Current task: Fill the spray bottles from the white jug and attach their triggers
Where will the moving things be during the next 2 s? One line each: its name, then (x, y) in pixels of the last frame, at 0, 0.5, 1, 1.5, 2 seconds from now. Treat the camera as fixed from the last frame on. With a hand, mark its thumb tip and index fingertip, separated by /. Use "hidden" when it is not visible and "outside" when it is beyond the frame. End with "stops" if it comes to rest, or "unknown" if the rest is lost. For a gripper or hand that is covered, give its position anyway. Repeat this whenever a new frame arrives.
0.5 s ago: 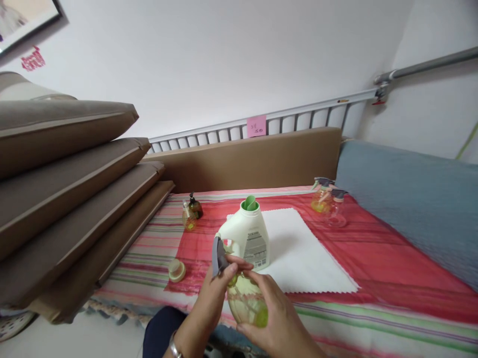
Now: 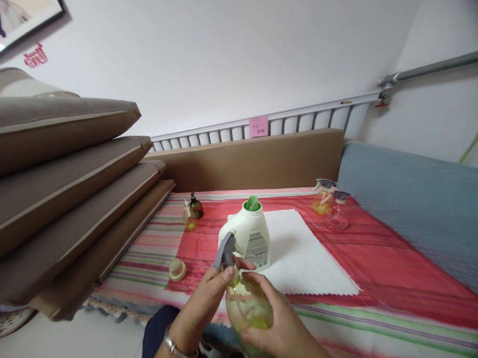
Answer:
left hand: (235, 267)/(250, 266) (229, 273)/(235, 258) (236, 280)/(230, 256) (224, 267)/(230, 261) (227, 267)/(230, 263)
right hand: (248, 333)/(241, 273) (247, 339)/(242, 278) (245, 328)/(241, 274) (240, 328)/(236, 278) (242, 321)/(239, 273)

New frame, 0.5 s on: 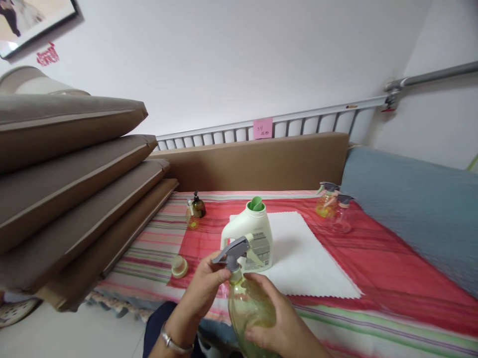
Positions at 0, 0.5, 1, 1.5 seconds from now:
left hand: (233, 270)/(238, 256) (240, 277)/(234, 254) (228, 264)/(234, 258) (231, 264)/(234, 261)
right hand: (250, 335)/(245, 276) (248, 325)/(244, 272) (243, 323)/(239, 275) (244, 317)/(242, 271)

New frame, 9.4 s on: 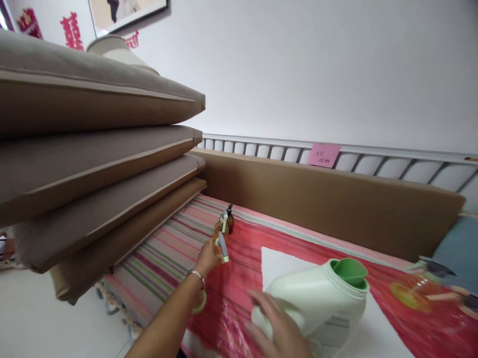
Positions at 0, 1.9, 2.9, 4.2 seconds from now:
left hand: (223, 256)/(220, 244) (224, 260)/(218, 244) (226, 262)/(219, 243) (225, 244)/(222, 241)

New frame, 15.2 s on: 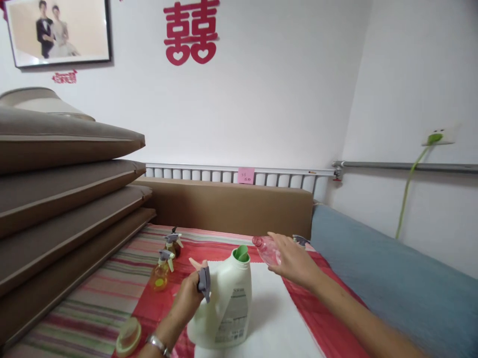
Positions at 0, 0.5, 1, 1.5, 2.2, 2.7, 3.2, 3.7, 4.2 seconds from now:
clear pink bottle: (270, 252) (273, 248) (274, 244) (275, 239) (275, 235) (265, 229) (258, 241) (234, 347) (222, 353)
grey and pink spray trigger: (204, 280) (215, 282) (214, 282) (216, 282) (215, 283) (210, 285) (200, 288) (144, 259) (152, 263)
left hand: (205, 289)/(208, 287) (218, 272)/(221, 284) (218, 275)/(219, 286) (219, 275)/(221, 286) (215, 279)/(221, 286) (212, 280)/(218, 284) (204, 295)/(206, 291) (170, 260)/(166, 260) (180, 271)/(175, 263)
right hand: (274, 261)/(269, 234) (284, 255)/(268, 233) (286, 246)/(269, 229) (287, 241)/(266, 230) (277, 239)/(261, 229) (263, 239)/(249, 230) (267, 244)/(247, 229) outside/(238, 310) outside/(225, 320)

